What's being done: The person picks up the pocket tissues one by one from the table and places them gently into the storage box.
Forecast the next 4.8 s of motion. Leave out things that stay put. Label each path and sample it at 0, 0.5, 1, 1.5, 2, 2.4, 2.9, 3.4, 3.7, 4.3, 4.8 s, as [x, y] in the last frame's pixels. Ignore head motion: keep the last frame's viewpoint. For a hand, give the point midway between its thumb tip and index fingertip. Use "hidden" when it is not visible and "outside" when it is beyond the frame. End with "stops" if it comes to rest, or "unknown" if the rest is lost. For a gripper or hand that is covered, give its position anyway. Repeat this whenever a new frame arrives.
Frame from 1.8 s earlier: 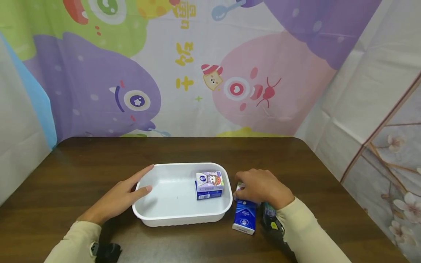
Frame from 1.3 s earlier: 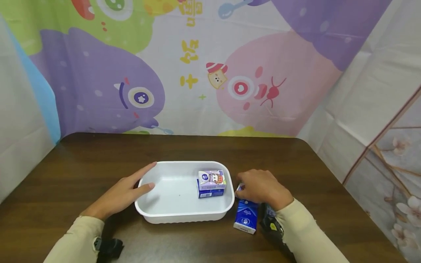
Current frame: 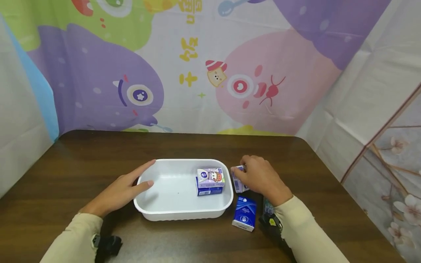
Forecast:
purple cartoon tissue pack: [240, 179] [240, 173] [240, 169] [239, 167] [234, 167] [229, 170] [219, 181] [214, 190] [214, 194] [211, 197] [208, 197]
right hand: [233, 167] [235, 161] [236, 158] [237, 156] [232, 156] [227, 159] [216, 166] [209, 174] [209, 179] [207, 183] [207, 188]

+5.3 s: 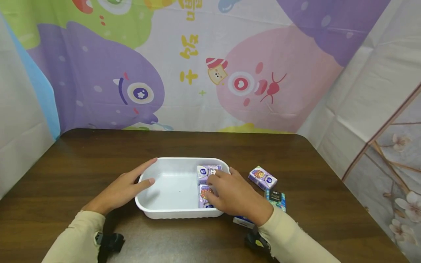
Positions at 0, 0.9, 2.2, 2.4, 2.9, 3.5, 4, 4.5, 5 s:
right hand: [205, 186] [204, 190] [221, 170] [230, 166] [237, 165] [242, 167] [244, 168] [246, 168] [248, 171]

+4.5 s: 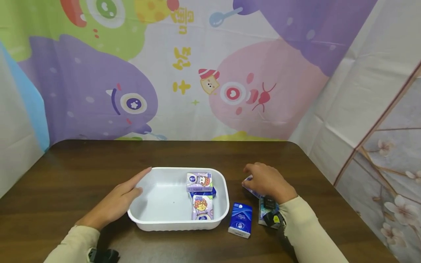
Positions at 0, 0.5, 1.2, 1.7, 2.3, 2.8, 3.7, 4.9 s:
purple cartoon tissue pack: [252, 186] [252, 186] [251, 186] [249, 184] [248, 183] [246, 182] [247, 178] [240, 176]
right hand: [240, 176] [242, 178] [243, 179] [242, 177] [239, 173] [240, 172] [242, 167] [236, 166]

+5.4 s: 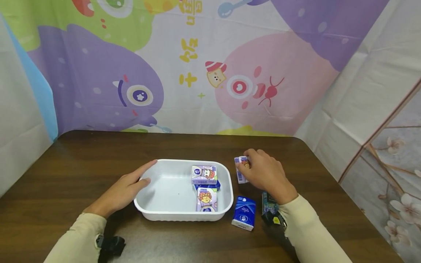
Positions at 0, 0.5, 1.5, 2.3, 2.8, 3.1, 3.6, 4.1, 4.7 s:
purple cartoon tissue pack: [243, 169] [241, 169] [233, 164] [215, 171] [204, 178] [198, 180] [190, 188] [183, 196] [183, 199]
right hand: [238, 159] [236, 158] [227, 157] [209, 166] [197, 173] [193, 174] [182, 183] [177, 194] [177, 196]

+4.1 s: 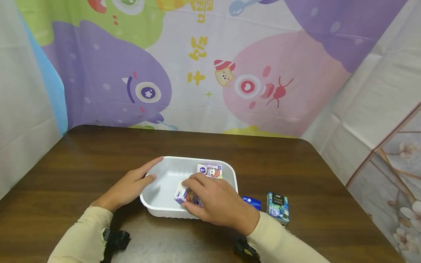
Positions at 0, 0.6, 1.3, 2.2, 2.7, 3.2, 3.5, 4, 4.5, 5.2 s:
black and teal floral tissue pack: [278, 207] [278, 207] [278, 207] [278, 207] [278, 207] [278, 207] [278, 207] [278, 207] [272, 207] [264, 199]
right hand: [182, 191] [183, 193] [180, 194] [201, 189] [227, 175] [249, 179] [258, 185] [261, 192] [258, 191] [253, 184]

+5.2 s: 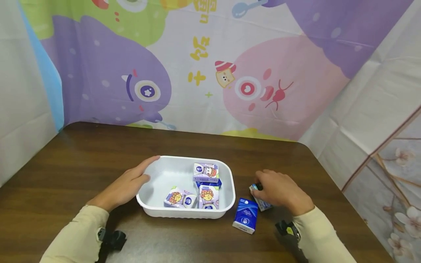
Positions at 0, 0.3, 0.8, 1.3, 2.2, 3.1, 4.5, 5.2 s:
black and teal floral tissue pack: [262, 197] [257, 192] [253, 186] [250, 183] [245, 180] [240, 178] [227, 175] [217, 179]
right hand: [250, 185] [246, 182] [244, 177] [241, 174] [236, 171] [231, 168] [217, 166] [211, 169]

